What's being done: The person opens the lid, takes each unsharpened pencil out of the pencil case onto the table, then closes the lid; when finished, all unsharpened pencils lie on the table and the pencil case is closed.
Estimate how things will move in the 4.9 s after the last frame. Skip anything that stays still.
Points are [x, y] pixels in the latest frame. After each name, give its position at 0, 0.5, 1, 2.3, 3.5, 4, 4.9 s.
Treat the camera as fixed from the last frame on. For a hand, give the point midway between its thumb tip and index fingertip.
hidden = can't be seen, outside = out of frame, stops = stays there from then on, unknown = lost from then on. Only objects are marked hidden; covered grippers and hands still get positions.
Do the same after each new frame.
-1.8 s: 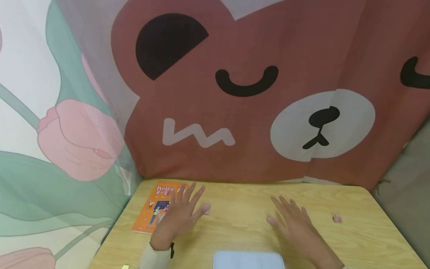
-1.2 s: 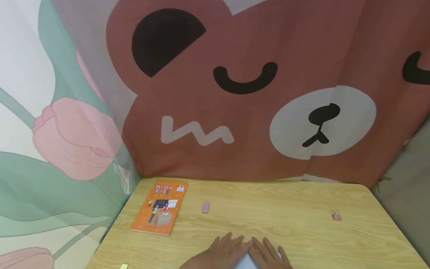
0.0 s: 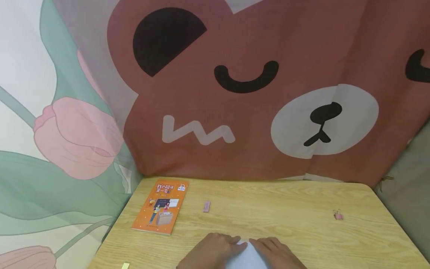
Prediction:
light blue pencil case: [247, 259] [247, 257] [248, 256] [248, 245] stops
red striped pencil: hidden hidden hidden [248, 244] [298, 237] [319, 247] [318, 246]
left hand: [247, 264] [246, 262] [237, 237] [228, 243] [228, 243] unknown
right hand: [252, 259] [252, 258] [259, 239] [253, 252] [301, 241] [323, 249] [261, 253]

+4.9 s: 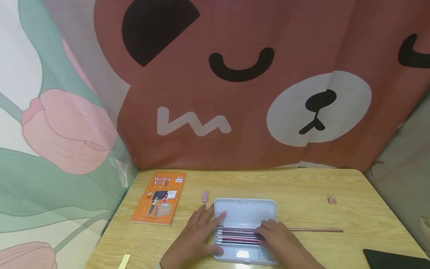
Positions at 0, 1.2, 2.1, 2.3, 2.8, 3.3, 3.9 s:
red striped pencil: [247, 234] [309, 220] [310, 224] stops
right hand: [259, 239] [323, 225] [300, 221] [278, 228] [251, 237] [252, 242] [257, 236]

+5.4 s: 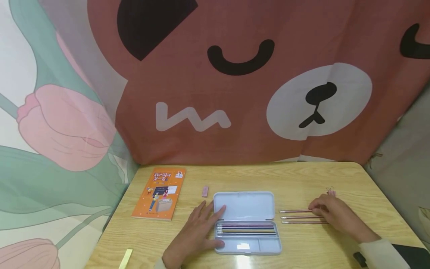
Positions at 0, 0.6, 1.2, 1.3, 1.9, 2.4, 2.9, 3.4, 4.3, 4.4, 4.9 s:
red striped pencil: hidden hidden [245, 225] [245, 225] [248, 227] [282, 217] [315, 225] [316, 229] stops
right hand: [313, 212] [298, 204] [253, 230] [253, 230] [255, 230] [289, 221] [326, 229] [324, 232] [281, 223] [273, 225] [259, 230]

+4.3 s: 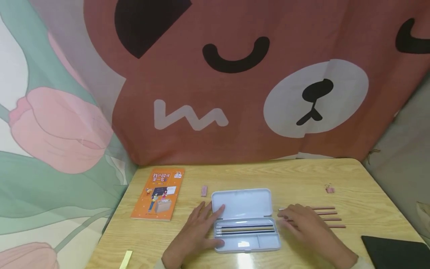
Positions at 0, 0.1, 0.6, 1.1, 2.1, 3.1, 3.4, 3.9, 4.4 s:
dark blue striped pencil: hidden hidden [245, 228] [247, 230] [312, 200] [306, 202] stops
right hand: [280, 221] [272, 224] [258, 229] [260, 229] [324, 203] [314, 200] [297, 205] [261, 229] [261, 230]

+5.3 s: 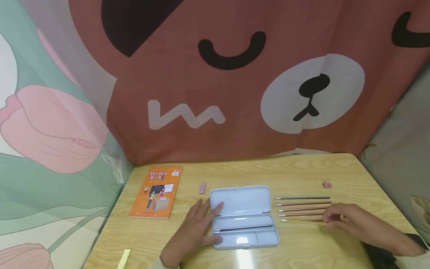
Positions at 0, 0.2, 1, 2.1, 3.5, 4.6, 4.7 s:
dark striped pencil: [243, 228] [243, 228] [243, 228] [244, 227] [290, 220] [315, 233] [315, 233]
right hand: [328, 226] [334, 231] [329, 230] [256, 230] [304, 224] [333, 237] [331, 236]

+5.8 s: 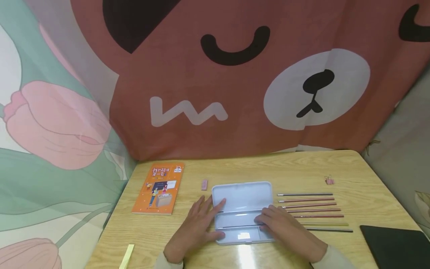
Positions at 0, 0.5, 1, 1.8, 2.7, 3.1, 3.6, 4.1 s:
light blue pencil case: [245, 215] [245, 215] [245, 215] [245, 215] [245, 215] [245, 215] [246, 215] [246, 224]
dark blue striped pencil: [246, 226] [247, 225] [270, 206] hidden [304, 189] stops
right hand: [259, 226] [261, 227] [284, 208] unknown

